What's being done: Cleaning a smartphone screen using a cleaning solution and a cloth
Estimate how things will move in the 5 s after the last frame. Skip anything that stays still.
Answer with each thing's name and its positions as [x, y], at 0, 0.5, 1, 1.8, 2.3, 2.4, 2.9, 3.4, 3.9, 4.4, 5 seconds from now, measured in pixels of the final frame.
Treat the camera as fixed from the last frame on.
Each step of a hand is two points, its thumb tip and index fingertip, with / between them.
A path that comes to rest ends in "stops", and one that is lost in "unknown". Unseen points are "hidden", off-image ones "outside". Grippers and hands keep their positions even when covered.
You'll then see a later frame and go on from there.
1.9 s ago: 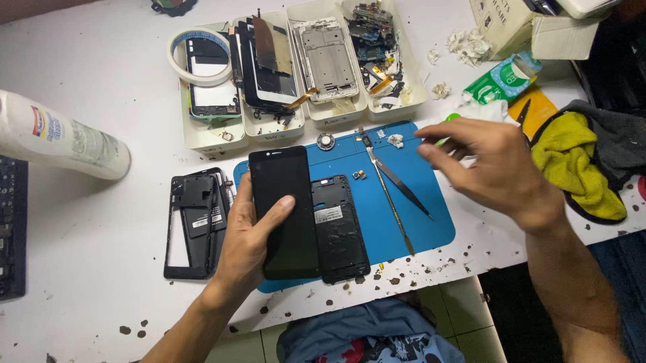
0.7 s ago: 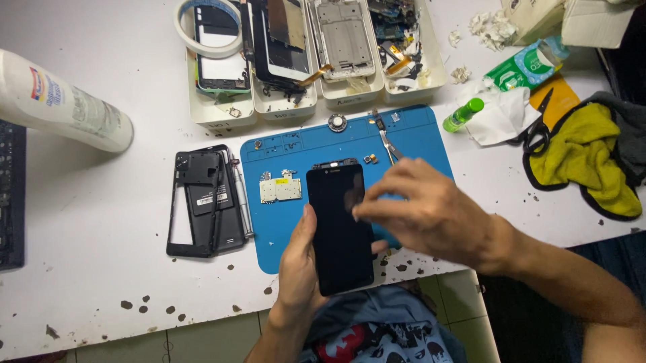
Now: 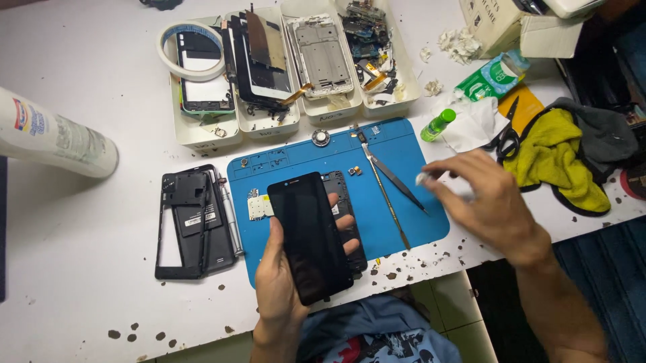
black smartphone screen: [310, 238] [303, 236] [306, 234] [307, 232] [299, 232] [298, 233] [295, 232] [294, 231] [286, 232] [293, 231] [303, 226]
small green bottle: [437, 126] [440, 124] [470, 124] [498, 97] [499, 89] [506, 87] [484, 101] [426, 130] [426, 132] [437, 131] [429, 132]
small crumpled white tissue wad: [422, 178] [432, 166] stops
left hand: [273, 219]/[325, 195] [267, 221]/[305, 189] [271, 218]/[309, 186] [271, 216]/[310, 186] [262, 218]/[302, 186] [261, 218]/[301, 186] [259, 218]/[297, 187] [256, 218]/[295, 186] [248, 220]/[289, 187] [256, 217]/[296, 185] [265, 212]/[308, 182]
right hand: [424, 189]/[424, 169] [431, 132]/[436, 112] [470, 110]/[446, 118] [511, 73]/[482, 98] [517, 59]/[482, 96] [527, 53]/[491, 93] [485, 80]/[460, 97] [432, 113]/[421, 112] [432, 115]/[423, 110] [443, 126]/[445, 98] [442, 124]/[438, 112]

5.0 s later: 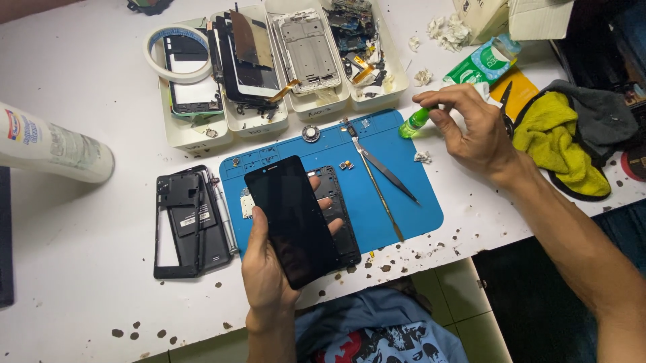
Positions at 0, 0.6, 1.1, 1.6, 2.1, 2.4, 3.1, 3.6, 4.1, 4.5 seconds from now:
black smartphone screen: [293, 222] [291, 221] [286, 220] [302, 213] [326, 203] [322, 205] [328, 209] stops
small green bottle: [416, 122] [415, 120] [410, 139] [401, 134] [372, 184] [363, 184] [357, 178] [346, 176] stops
left hand: [254, 209]/[296, 177] [261, 208]/[287, 177] [256, 210]/[282, 186] [302, 208]/[292, 174] [355, 199]/[325, 165] [351, 200]/[318, 168] [290, 187]/[333, 162] [288, 187]/[325, 157] [290, 188]/[323, 161] [289, 188]/[330, 162]
right hand: [429, 113]/[425, 101] [434, 105]/[430, 95] [424, 116]/[417, 106] [412, 122]/[404, 112] [397, 160]/[383, 152] [390, 163]/[384, 153] [358, 197]/[340, 167] [361, 180]/[320, 179] [360, 173]/[318, 180] [356, 174]/[315, 184]

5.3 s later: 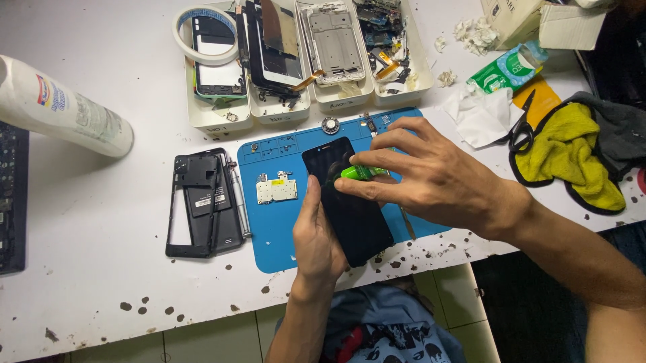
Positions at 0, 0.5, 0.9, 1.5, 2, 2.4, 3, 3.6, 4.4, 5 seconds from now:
black smartphone screen: [348, 202] [347, 202] [348, 202] [346, 201] [346, 201] [345, 203] [332, 203] [318, 203] stops
small green bottle: [366, 173] [368, 174] [372, 171] [367, 172] [365, 174] [387, 150] [462, 62] [461, 46] [456, 53] [456, 53]
small crumpled white tissue wad: [443, 157] [443, 157] [443, 157] [443, 157] [443, 157] [443, 157] [443, 157] [443, 157] [442, 150] [395, 169]
left hand: [313, 176]/[350, 155] [309, 177]/[348, 153] [308, 177]/[338, 150] [307, 176]/[339, 149] [307, 174]/[342, 148] [301, 175]/[344, 149] [291, 178]/[334, 153] [278, 182]/[318, 156] [275, 185]/[315, 156] [278, 188]/[301, 158]
right hand: [381, 167]/[338, 183] [364, 183]/[340, 177] [376, 184]/[360, 149] [369, 180]/[355, 148] [372, 186]/[360, 169] [389, 166]/[390, 124] [458, 67]/[472, 27] [461, 52]/[482, 7] [444, 163]/[437, 148] [403, 175]/[389, 153]

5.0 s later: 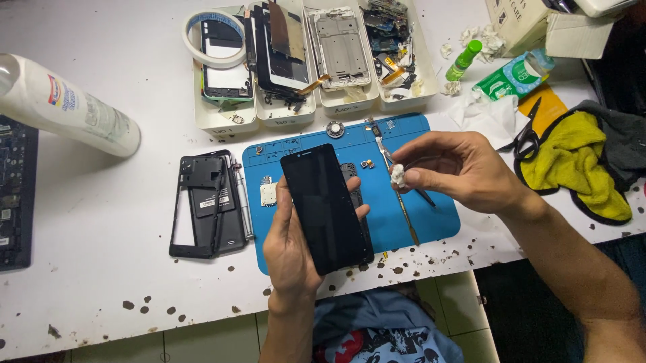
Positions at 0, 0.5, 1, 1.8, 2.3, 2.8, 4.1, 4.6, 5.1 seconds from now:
black smartphone screen: [325, 209] [323, 209] [325, 207] [337, 215] [337, 218] [336, 217] [338, 220] stops
small crumpled white tissue wad: [399, 175] [361, 190] [317, 195] [313, 167] [314, 167] [303, 203] hidden hidden hidden
left hand: [281, 192]/[305, 162] [284, 193]/[307, 166] [284, 191]/[310, 159] [294, 200]/[327, 171] [291, 201]/[332, 170] [285, 200]/[327, 169] [284, 201]/[336, 171] [283, 206]/[334, 176] [286, 208]/[333, 172]
right hand: [407, 181]/[393, 158] [374, 198]/[363, 183] [338, 203]/[322, 195] [327, 176]/[318, 164] [334, 178]/[324, 169] [324, 210]/[314, 203] [319, 228]/[303, 222] [319, 202]/[310, 192] [322, 170]/[317, 163]

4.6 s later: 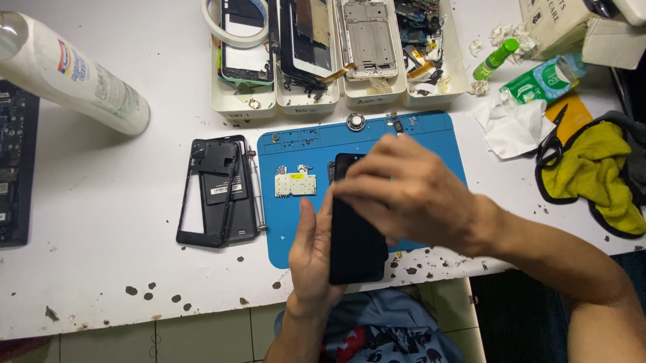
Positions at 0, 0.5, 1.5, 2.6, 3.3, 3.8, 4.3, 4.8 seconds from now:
black smartphone screen: [358, 219] [360, 220] [353, 221] [354, 220] [350, 221] [356, 228] [350, 224] [351, 234]
left hand: [302, 200]/[355, 172] [305, 202]/[353, 168] [295, 201]/[350, 171] [292, 195]/[356, 171] [294, 197]/[351, 170] [305, 203]/[354, 172] [298, 198]/[350, 172] [301, 208]/[360, 186]
right hand: [341, 199]/[333, 187] [345, 165]/[342, 158] [336, 232]/[326, 227] [334, 199]/[327, 184] [337, 216]/[325, 209] [340, 185]/[330, 173] [350, 209]/[339, 199] [350, 181]/[342, 170]

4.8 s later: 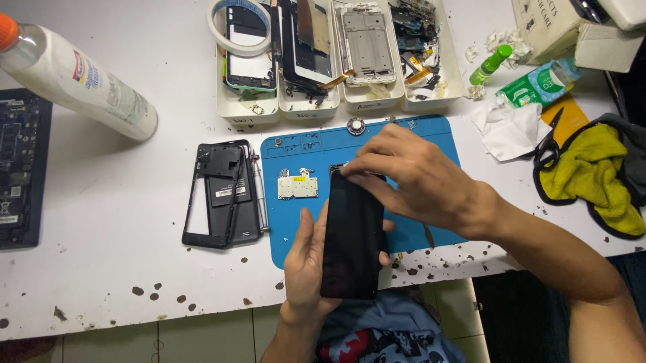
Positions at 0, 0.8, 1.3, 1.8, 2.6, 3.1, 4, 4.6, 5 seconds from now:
small crumpled white tissue wad: hidden [349, 177] [345, 171] [340, 165] [349, 208] [352, 216] [342, 212] [342, 171] [337, 177]
right hand: [352, 182]/[345, 171] [355, 187]/[351, 174] [349, 215]/[339, 209] [342, 165]/[340, 159] [356, 203]/[349, 193] [354, 218]/[357, 208] [354, 222]/[345, 211] [344, 179]/[346, 170] [341, 187]/[341, 177]

